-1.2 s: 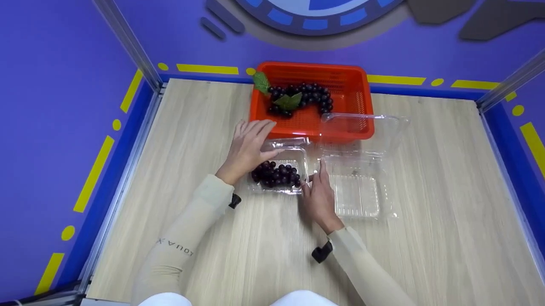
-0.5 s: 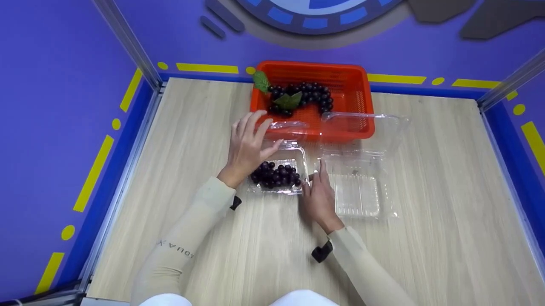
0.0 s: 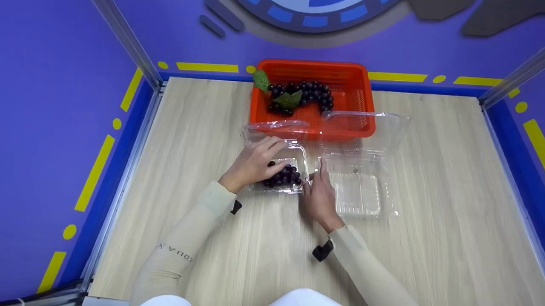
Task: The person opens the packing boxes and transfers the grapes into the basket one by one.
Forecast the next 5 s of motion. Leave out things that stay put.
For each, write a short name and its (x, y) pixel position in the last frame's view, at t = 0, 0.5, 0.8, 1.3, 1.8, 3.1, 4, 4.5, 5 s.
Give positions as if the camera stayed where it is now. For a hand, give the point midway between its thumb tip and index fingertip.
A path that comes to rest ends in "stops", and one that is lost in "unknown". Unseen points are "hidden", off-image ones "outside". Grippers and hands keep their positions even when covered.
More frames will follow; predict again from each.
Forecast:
clear plastic clamshell box: (278, 157) (278, 156) (278, 158) (278, 158) (278, 158) (279, 159) (276, 169) stops
small bunch of dark purple grapes: (277, 175) (277, 175) (277, 175) (277, 175) (279, 174) (278, 172) (282, 167) (285, 159) (290, 145)
left hand: (292, 157) (290, 171) (289, 175) (289, 176) (290, 178) (289, 175) (289, 172) (290, 163) (297, 149)

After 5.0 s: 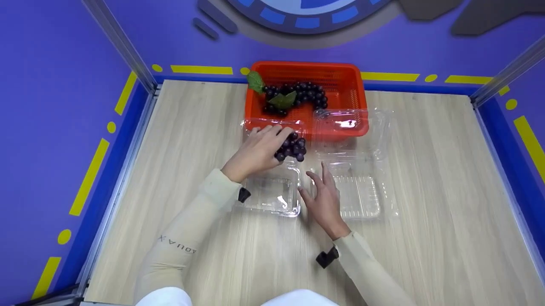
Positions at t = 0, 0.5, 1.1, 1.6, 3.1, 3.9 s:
small bunch of dark purple grapes: (284, 145) (290, 131) (297, 111) (299, 98) (311, 93) (306, 106)
left hand: (291, 150) (295, 133) (300, 112) (301, 100) (313, 90) (315, 93)
right hand: (306, 184) (310, 186) (322, 189) (328, 193) (333, 199) (332, 199)

